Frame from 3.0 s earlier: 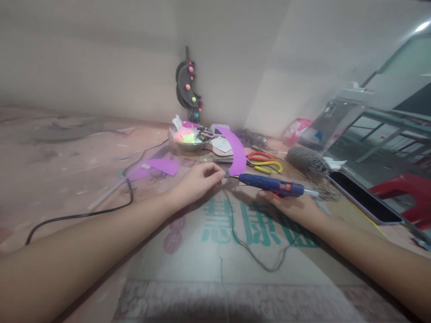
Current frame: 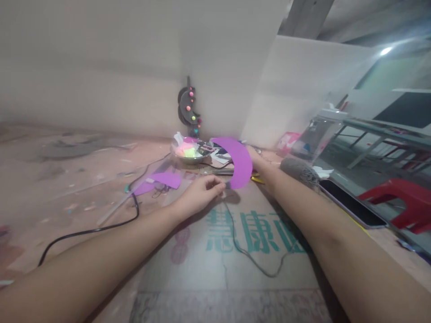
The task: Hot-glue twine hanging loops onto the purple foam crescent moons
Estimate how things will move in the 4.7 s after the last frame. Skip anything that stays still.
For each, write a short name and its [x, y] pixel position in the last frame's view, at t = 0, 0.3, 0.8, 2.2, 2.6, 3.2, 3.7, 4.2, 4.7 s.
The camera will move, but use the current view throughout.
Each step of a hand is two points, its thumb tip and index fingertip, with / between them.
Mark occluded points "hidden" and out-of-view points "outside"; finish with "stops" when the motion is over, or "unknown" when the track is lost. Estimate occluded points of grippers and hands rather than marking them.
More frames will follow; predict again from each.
purple foam crescent moon: [241, 159] [239, 159] [240, 158] [257, 188] [274, 215] [268, 193] [259, 179] [260, 180] [248, 169]
length of gray twine: [253, 259] [252, 259] [255, 265] [273, 243] hidden hidden hidden hidden hidden
left hand: [228, 185]/[224, 192] [227, 183]/[223, 192] [227, 182]/[222, 190] [236, 209]/[233, 214] [241, 227]/[238, 231] [241, 215]/[236, 219] [236, 194]/[229, 202] [239, 200]/[232, 205] [235, 190]/[227, 199]
right hand: [232, 148]/[233, 148] [261, 144]/[262, 140] [234, 201]/[230, 202] [246, 187]/[245, 187] [257, 178]/[259, 179] [250, 182]/[246, 174] [243, 203]/[234, 188] [245, 196]/[241, 195] [250, 191]/[242, 178]

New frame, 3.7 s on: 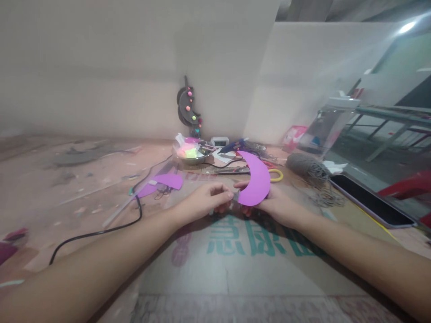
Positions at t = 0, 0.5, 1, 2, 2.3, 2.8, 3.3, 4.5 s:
purple foam crescent moon: [260, 178] [261, 179] [249, 167] [240, 158] [238, 157] [240, 156] [248, 165] [244, 169]
length of gray twine: hidden hidden hidden [245, 189] [256, 195] [255, 186] hidden hidden
left hand: [236, 195]/[230, 202] [239, 200]/[233, 205] [235, 190]/[228, 199] [226, 182]/[222, 190] [226, 179]/[221, 189] [227, 180]/[223, 191] [234, 194]/[232, 195] [230, 187]/[227, 202]
right hand: [244, 203]/[234, 188] [246, 196]/[242, 195] [251, 190]/[243, 177] [245, 191]/[250, 199] [269, 171]/[273, 190] [254, 178]/[253, 191] [247, 187]/[255, 199] [242, 194]/[246, 204]

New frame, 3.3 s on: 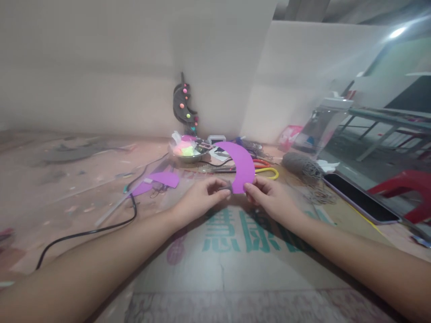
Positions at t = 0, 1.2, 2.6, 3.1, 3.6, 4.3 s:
purple foam crescent moon: [244, 163] [241, 167] [244, 165] [244, 166] [244, 166] [221, 151]
left hand: [231, 192]/[229, 193] [227, 185]/[224, 200] [230, 195]/[235, 199] [231, 193]/[233, 195] [233, 195]/[232, 197] [218, 176]/[217, 184]
right hand: [244, 185]/[251, 196] [239, 192]/[243, 202] [242, 195]/[238, 194] [252, 177]/[259, 174] [240, 190]/[240, 196] [271, 154]/[268, 156]

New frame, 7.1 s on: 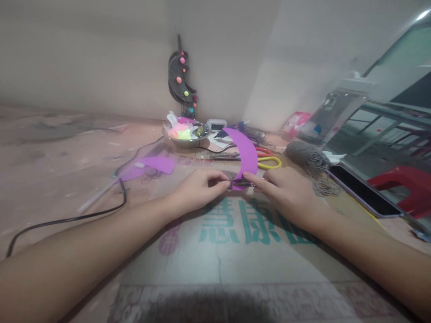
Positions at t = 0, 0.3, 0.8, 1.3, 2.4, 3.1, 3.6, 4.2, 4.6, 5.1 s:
purple foam crescent moon: [248, 154] [248, 154] [246, 154] [250, 158] [260, 165] [255, 154] [251, 152] [247, 159] [250, 157] [258, 152]
small metal thread snips: [243, 183] [243, 183] [251, 180] [245, 183] [265, 137] [210, 125] [201, 130] stops
left hand: [229, 184]/[231, 192] [230, 184]/[231, 192] [229, 182]/[229, 191] [233, 184]/[229, 195] [233, 190]/[233, 195] [233, 186]/[233, 189] [229, 180]/[229, 187] [231, 180]/[225, 191] [233, 185]/[228, 192] [228, 173]/[224, 188]
right hand: [259, 189]/[245, 175] [262, 188]/[245, 177] [259, 186]/[249, 172] [256, 190]/[243, 176] [274, 143]/[265, 135] [219, 131]/[213, 126] [248, 169]/[250, 178] [238, 187]/[239, 193] [240, 184]/[240, 190] [243, 178]/[245, 188]

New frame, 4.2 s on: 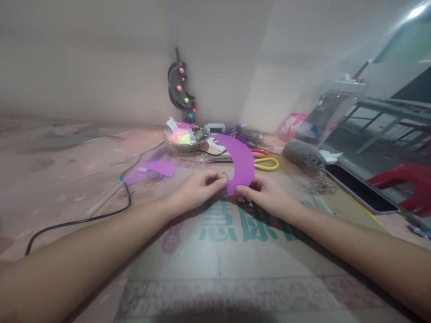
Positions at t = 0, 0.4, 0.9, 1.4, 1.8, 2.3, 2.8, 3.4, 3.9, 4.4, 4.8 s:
purple foam crescent moon: [243, 161] [246, 159] [253, 153] [235, 219] [235, 223] [234, 219] [235, 214] [230, 216] [232, 209] [229, 211] [229, 213]
blue hot glue gun: [235, 132] [235, 132] [235, 132] [235, 132] [235, 132] [235, 132] [235, 132] [238, 119] [261, 160] [259, 182] [257, 185]
length of gray twine: hidden hidden hidden hidden hidden [236, 205] [237, 205] [234, 209] [235, 196] [234, 200] [233, 200]
left hand: [228, 181]/[224, 191] [231, 185]/[227, 192] [226, 174]/[222, 189] [225, 179]/[221, 191] [227, 186]/[225, 196] [223, 178]/[218, 191] [223, 177]/[224, 180] [225, 178]/[223, 182] [219, 169]/[212, 178] [219, 172]/[213, 179] [220, 173]/[213, 179]
right hand: [236, 187]/[237, 193] [237, 184]/[238, 190] [240, 179]/[243, 188] [245, 184]/[237, 180] [235, 190]/[226, 167] [246, 193]/[239, 191] [242, 142]/[243, 134] [240, 135]/[243, 138] [258, 171]/[257, 175] [255, 190]/[258, 192] [252, 190]/[263, 192]

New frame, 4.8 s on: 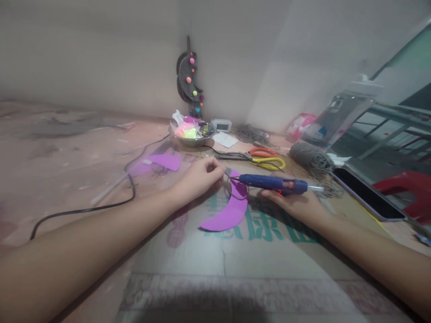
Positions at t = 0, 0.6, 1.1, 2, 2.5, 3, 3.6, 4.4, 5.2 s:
blue hot glue gun: [275, 184] [275, 185] [275, 185] [276, 184] [277, 183] [278, 181] [293, 157] [237, 131] [241, 129]
length of gray twine: [239, 198] [239, 200] [240, 200] [240, 202] [241, 204] [241, 205] [243, 207] [242, 203] [245, 194]
right hand: [260, 189]/[269, 192] [258, 190]/[269, 193] [259, 189]/[270, 192] [260, 189]/[268, 189] [264, 188]/[268, 183] [264, 186]/[267, 180] [281, 164]/[273, 180] [238, 136]/[240, 137] [251, 191]/[249, 194]

